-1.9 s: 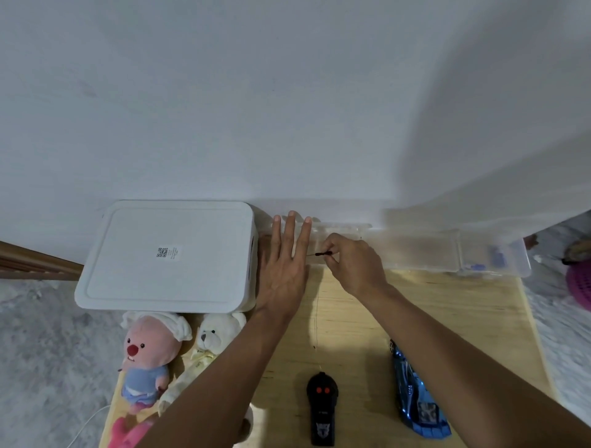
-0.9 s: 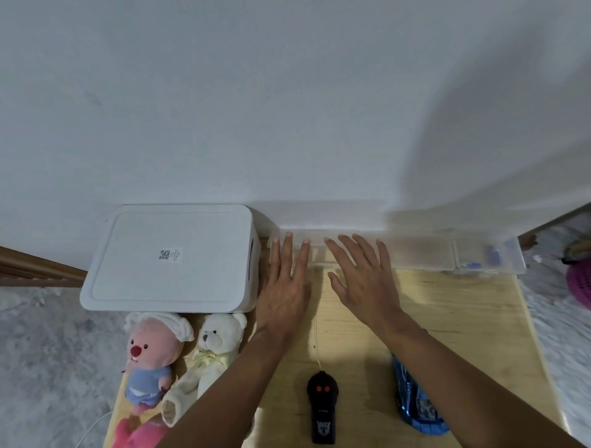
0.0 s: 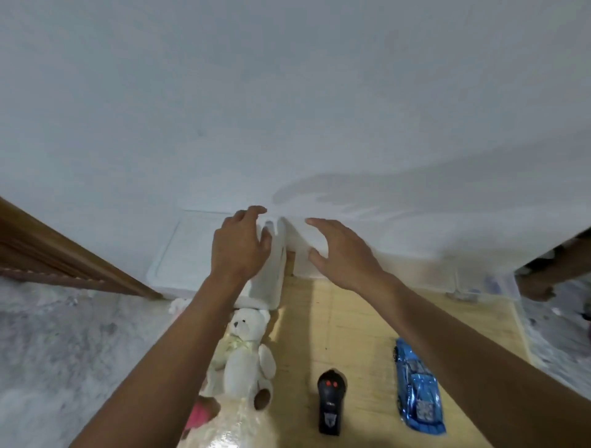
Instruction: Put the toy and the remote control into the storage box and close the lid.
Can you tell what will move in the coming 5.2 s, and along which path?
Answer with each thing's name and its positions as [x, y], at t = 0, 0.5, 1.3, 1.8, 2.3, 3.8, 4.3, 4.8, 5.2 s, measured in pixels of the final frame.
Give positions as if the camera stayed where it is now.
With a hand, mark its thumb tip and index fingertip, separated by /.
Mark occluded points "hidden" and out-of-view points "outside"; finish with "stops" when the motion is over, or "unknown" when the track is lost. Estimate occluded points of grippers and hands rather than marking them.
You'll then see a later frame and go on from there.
white storage box lid: [208, 254] [233, 251] [235, 248] [354, 284] [508, 424] [520, 391] stops
pink plush doll in blue outfit: [177, 308] [177, 308] [177, 308] [177, 308] hidden [201, 329] [191, 326] [206, 236] [225, 254]
white teddy bear: [242, 358] [242, 358] [242, 358] [242, 358] [242, 358] [233, 349] [233, 351] [226, 242] [236, 275]
left hand: [265, 228]/[263, 209] [215, 260]/[204, 233] [210, 257]/[198, 227] [346, 305]/[334, 260] outside/[533, 398] [204, 350]/[207, 312] [181, 352]/[179, 316] [188, 246]/[185, 217] [202, 261]/[205, 240]
right hand: [311, 246]/[309, 217] [233, 267]/[246, 236] [211, 263]/[235, 231] [349, 311]/[380, 284] outside [216, 369]/[240, 320] [223, 367]/[244, 326] [224, 254]/[237, 224] [229, 250]/[238, 250]

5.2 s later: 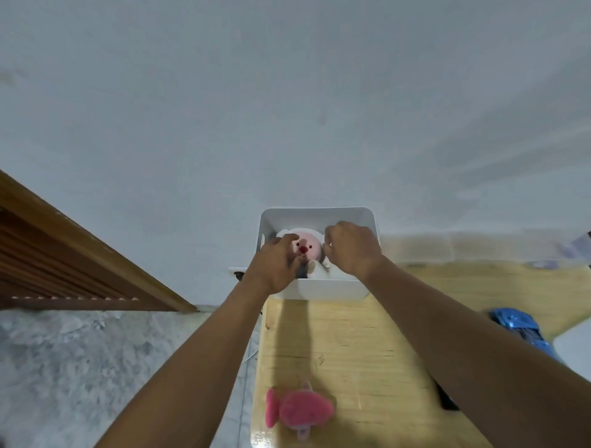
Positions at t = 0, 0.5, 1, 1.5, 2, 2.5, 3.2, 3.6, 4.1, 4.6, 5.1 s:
white storage box lid: [577, 346] [577, 346] [577, 346] [577, 346] [577, 346] [577, 346] [577, 346] [577, 346] [577, 346] outside outside
white teddy bear: [331, 266] [346, 262] stops
pink plush fish: [300, 408] [300, 408] [305, 402] [309, 248] [306, 249] [307, 268] [307, 270] stops
black remote control: [446, 399] [446, 399] [435, 375] [389, 249] [344, 239] [347, 239] [349, 257] stops
left hand: [300, 255]/[295, 235] [340, 344]/[336, 328] [307, 423]/[312, 397] [318, 268]/[306, 235] [306, 266]/[303, 234] [306, 262]/[302, 244] [302, 264]/[300, 253] [318, 251]/[313, 247] [571, 290]/[578, 269] outside outside
right hand: [326, 241]/[331, 241] [402, 315]/[411, 291] [437, 383]/[436, 359] [395, 264]/[376, 235] [359, 248]/[339, 238] [342, 232]/[347, 223] [356, 226]/[354, 234] [368, 227]/[361, 224] outside outside outside

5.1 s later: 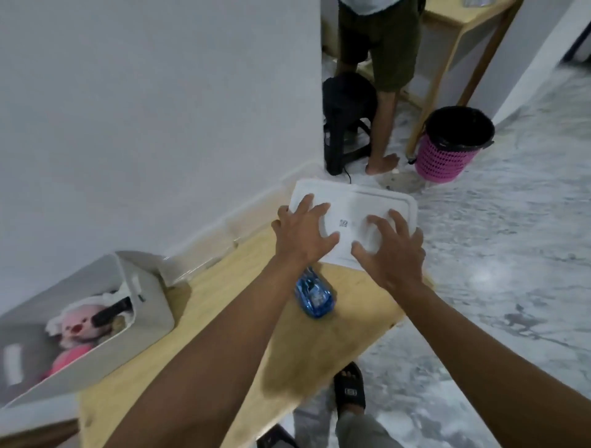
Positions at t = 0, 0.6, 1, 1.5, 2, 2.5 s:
white storage box lid: [349, 224] [92, 294] [76, 317] stops
left hand: [339, 233]/[326, 203] [60, 326]/[37, 304] [46, 349]/[23, 332] [36, 347]/[16, 336] [33, 347]/[11, 334] [37, 349]/[7, 330]
right hand: [352, 248]/[371, 219] [82, 322]/[94, 277] [63, 340]/[74, 300] [70, 338]/[80, 299] [58, 340]/[83, 301] [75, 333]/[78, 291]

